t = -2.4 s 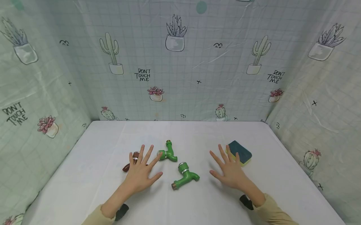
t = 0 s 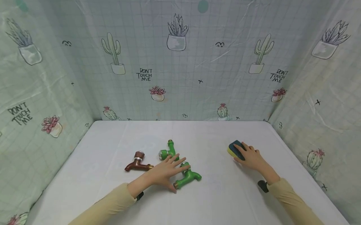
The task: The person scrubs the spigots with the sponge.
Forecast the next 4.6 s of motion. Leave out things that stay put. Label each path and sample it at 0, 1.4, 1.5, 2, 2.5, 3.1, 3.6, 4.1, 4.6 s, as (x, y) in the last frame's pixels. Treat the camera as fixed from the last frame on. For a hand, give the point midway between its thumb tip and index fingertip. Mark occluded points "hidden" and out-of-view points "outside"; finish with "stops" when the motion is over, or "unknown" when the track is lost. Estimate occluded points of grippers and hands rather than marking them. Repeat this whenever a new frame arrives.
green spigot: (189, 176) (186, 174) (185, 173) (183, 169) (185, 167) (186, 169) (186, 170) (178, 158) (182, 168)
blue and yellow sponge: (237, 151) (236, 156) (236, 157) (223, 162) (211, 162) (199, 161) (197, 158) (191, 167) (195, 159)
left hand: (181, 180) (179, 176) (179, 176) (177, 174) (178, 172) (182, 172) (183, 172) (180, 169) (179, 169)
right hand: (234, 152) (235, 157) (235, 158) (219, 163) (207, 165) (195, 163) (193, 161) (187, 172) (191, 165)

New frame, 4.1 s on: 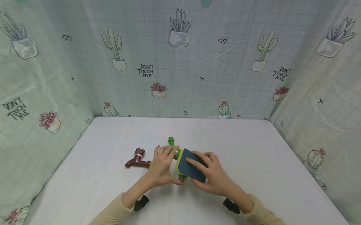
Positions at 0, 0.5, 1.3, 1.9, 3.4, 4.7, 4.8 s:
green spigot: (178, 156) (182, 165) (180, 155) (181, 160) (186, 160) (185, 158) (183, 155)
blue and yellow sponge: (192, 166) (196, 158) (194, 167) (197, 157) (199, 153) (200, 156) (198, 160)
right hand: (187, 169) (192, 163) (189, 173) (192, 162) (197, 156) (197, 161) (195, 164)

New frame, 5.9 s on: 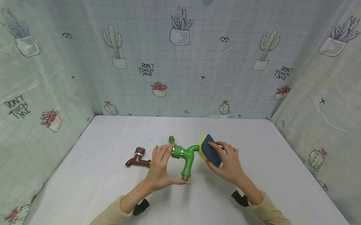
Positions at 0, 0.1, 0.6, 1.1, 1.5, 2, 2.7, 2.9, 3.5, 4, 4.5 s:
green spigot: (188, 156) (188, 155) (187, 159) (186, 165) (186, 172) (184, 170) (184, 174) (181, 161) (185, 169) (185, 168) (182, 155)
blue and yellow sponge: (210, 151) (209, 152) (205, 155) (201, 160) (198, 162) (197, 161) (197, 163) (195, 169) (198, 157) (198, 160) (195, 170)
left hand: (181, 164) (182, 163) (185, 165) (189, 168) (187, 167) (185, 167) (186, 166) (185, 166) (186, 167) (186, 167) (181, 162)
right hand: (206, 153) (205, 155) (202, 158) (198, 163) (194, 165) (194, 164) (192, 167) (191, 174) (194, 160) (195, 163) (193, 174)

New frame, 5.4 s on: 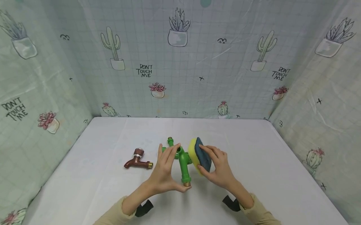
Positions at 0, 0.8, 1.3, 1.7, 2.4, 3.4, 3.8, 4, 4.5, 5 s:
green spigot: (184, 161) (181, 158) (181, 157) (180, 156) (182, 155) (184, 162) (184, 165) (186, 166) (188, 168) (186, 164)
blue and yellow sponge: (200, 155) (196, 163) (202, 153) (205, 153) (208, 155) (212, 159) (210, 157) (205, 157) (196, 152) (200, 154)
left hand: (185, 167) (182, 160) (182, 162) (181, 160) (181, 162) (181, 168) (182, 171) (184, 173) (186, 175) (184, 172)
right hand: (197, 157) (194, 167) (199, 156) (201, 157) (204, 158) (211, 158) (205, 160) (200, 159) (192, 153) (196, 154)

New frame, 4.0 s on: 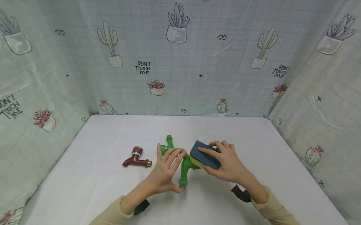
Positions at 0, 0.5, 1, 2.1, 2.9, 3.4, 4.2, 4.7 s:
green spigot: (186, 165) (188, 167) (186, 164) (184, 162) (179, 154) (181, 156) (183, 156) (182, 159)
blue and yellow sponge: (205, 156) (196, 151) (200, 153) (203, 151) (204, 158) (206, 152) (201, 150) (196, 154)
left hand: (184, 172) (186, 175) (184, 171) (181, 170) (179, 159) stops
right hand: (200, 158) (191, 153) (196, 154) (200, 148) (203, 163) (206, 154) (196, 151) (191, 156)

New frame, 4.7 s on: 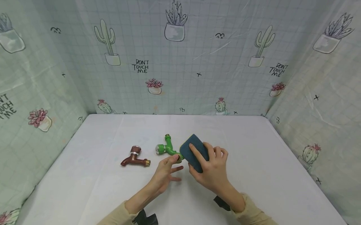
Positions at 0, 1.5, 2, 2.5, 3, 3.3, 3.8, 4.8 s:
green spigot: (180, 158) (184, 163) (178, 159) (180, 157) (184, 162) (182, 159) (183, 159) (191, 148)
blue and yellow sponge: (195, 153) (199, 148) (191, 156) (197, 156) (200, 157) (198, 163) (201, 157) (232, 148)
left hand: (178, 156) (182, 163) (183, 158) (178, 153) (181, 160) (182, 158) (179, 158) (194, 145)
right hand: (189, 155) (194, 151) (188, 158) (193, 157) (196, 160) (194, 166) (197, 158) (230, 147)

